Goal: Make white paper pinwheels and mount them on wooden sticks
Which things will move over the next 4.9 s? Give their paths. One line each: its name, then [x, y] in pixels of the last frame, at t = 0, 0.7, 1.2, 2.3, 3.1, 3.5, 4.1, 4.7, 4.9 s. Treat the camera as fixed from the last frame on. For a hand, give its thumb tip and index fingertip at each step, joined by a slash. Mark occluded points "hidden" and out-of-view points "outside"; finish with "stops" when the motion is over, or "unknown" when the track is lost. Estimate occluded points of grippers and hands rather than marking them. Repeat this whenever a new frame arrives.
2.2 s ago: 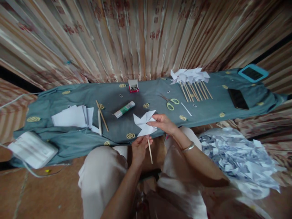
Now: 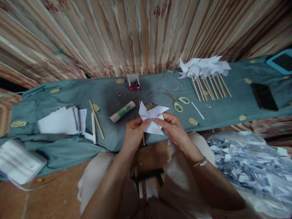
white paper pinwheel: [152, 118] [152, 117] [151, 117] [147, 114] [150, 115] [150, 114] [150, 115] [150, 114] [145, 112]
small metal thumbtack: [152, 119] [152, 118] [152, 119] [159, 120] [154, 118] [154, 118] [154, 119] [153, 119] [160, 121]
left hand: [154, 119]/[152, 119] [153, 118]/[151, 117] [152, 119]/[152, 118] [148, 115]/[146, 114] [153, 117]/[151, 115] [153, 118]/[152, 116] [154, 118]/[152, 117] [153, 117]/[151, 115] [148, 115]/[146, 113]
right hand: [154, 121]/[155, 122] [154, 120]/[162, 118] [155, 121]/[156, 118] [160, 123]/[159, 119] [154, 120]/[155, 121] [155, 120]/[155, 121] [155, 120]/[156, 121] [155, 120]/[156, 121] [165, 114]/[165, 116]

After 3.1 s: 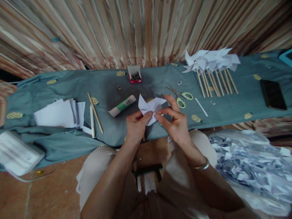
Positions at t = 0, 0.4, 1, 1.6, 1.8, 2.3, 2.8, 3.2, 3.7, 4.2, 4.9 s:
white paper pinwheel: [151, 109] [152, 109] [151, 109] [151, 109] [146, 107] [144, 106] stops
small metal thumbtack: [155, 113] [156, 113] [155, 114] [154, 114] [161, 116] stops
left hand: [154, 112]/[152, 110] [154, 113]/[153, 111] [156, 114]/[154, 113] [154, 113]/[152, 110] [149, 109]/[147, 107] [145, 110]/[143, 108] stops
right hand: [156, 115]/[156, 117] [156, 115]/[157, 117] [156, 115]/[157, 117] [156, 115]/[157, 116] [167, 109]/[167, 111] [164, 116]/[163, 114] [162, 116]/[160, 117] [162, 120]/[159, 119] [166, 116]/[162, 114] [160, 117]/[158, 118] [164, 118]/[162, 117]

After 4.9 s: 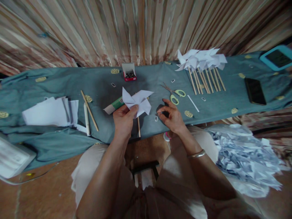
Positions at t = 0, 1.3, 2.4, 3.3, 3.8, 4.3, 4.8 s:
white paper pinwheel: [137, 102] [144, 106] [147, 110] [147, 110] [146, 110] [149, 112] [150, 112]
small metal thumbtack: [156, 113] [154, 116] [147, 117] [148, 117] [149, 116] hidden hidden
left hand: [139, 105]/[137, 103] [145, 110]/[144, 108] [150, 114]/[150, 112] [152, 115]/[150, 113] [152, 114]/[149, 113] [154, 115]/[150, 114] [154, 114]/[149, 118]
right hand: [158, 114]/[157, 114] [157, 115]/[157, 115] [152, 115]/[152, 116] [152, 115]/[152, 115] [151, 116]/[152, 114] [151, 115]/[157, 98] [151, 113]/[159, 96]

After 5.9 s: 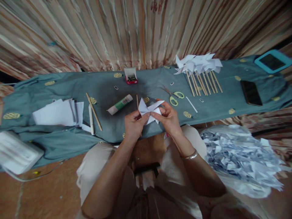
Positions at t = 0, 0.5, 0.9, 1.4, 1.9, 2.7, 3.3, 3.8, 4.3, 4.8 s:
white paper pinwheel: [150, 111] [152, 111] [158, 112] [159, 126] [148, 135] [144, 132] [144, 132] [142, 130] [143, 131] [141, 129]
wooden stick: [138, 108] [138, 108] [138, 116] [146, 128] [145, 140] [146, 139] [146, 138] [146, 139] [145, 141] [146, 142]
left hand: [152, 114]/[149, 112] [142, 108]/[148, 113] [140, 113]/[140, 108] [147, 132]/[147, 130] [148, 142]/[147, 142] [147, 140]/[149, 146] [146, 140]/[148, 150] [145, 139]/[148, 149] [145, 139]/[149, 147] [145, 140]/[147, 152]
right hand: [151, 113]/[156, 102] [154, 112]/[157, 105] [161, 114]/[163, 107] [161, 128]/[162, 120] [153, 136]/[151, 133] [151, 136]/[146, 128] [150, 135]/[146, 128] [150, 133]/[145, 127] [152, 134]/[148, 127] [150, 131]/[145, 125]

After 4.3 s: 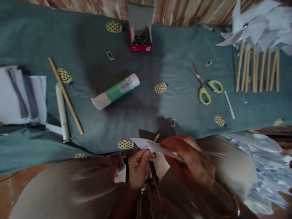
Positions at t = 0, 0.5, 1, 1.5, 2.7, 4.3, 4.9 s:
white paper pinwheel: [153, 147] [150, 145] [150, 143] [151, 144] [154, 134] hidden [156, 120]
wooden stick: [150, 149] [150, 150] [150, 150] [150, 150] [151, 161] [155, 195] [154, 174]
left hand: [150, 150]/[154, 156] [150, 150]/[150, 163] [150, 150]/[153, 161] [149, 150]/[150, 164] [152, 153]/[155, 164] [165, 180]/[158, 161] [164, 159]/[158, 148]
right hand: [166, 152]/[163, 144] [165, 149]/[160, 142] [163, 149]/[161, 139] [163, 149]/[159, 139] [158, 136]/[157, 129] unknown

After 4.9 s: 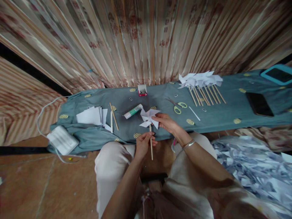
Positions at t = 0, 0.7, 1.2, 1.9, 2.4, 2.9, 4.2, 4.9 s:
white paper pinwheel: [150, 118] [149, 117] [150, 109] [151, 106] [150, 108] [145, 106] [144, 105] [147, 106]
wooden stick: [151, 142] [149, 138] [142, 123] [142, 118] stops
left hand: [153, 131]/[154, 134] [153, 129]/[152, 133] [150, 120]/[147, 124] [146, 110]/[142, 106] [150, 108]/[149, 109] [146, 105]/[144, 105] [144, 105]/[143, 105] [148, 106]/[146, 107]
right hand: [150, 118]/[151, 118] [148, 117]/[149, 115] [149, 108]/[151, 109] [149, 106]/[152, 106] [148, 109]/[150, 109] [154, 103]/[154, 104] [154, 116]/[153, 112] [153, 116]/[151, 111]

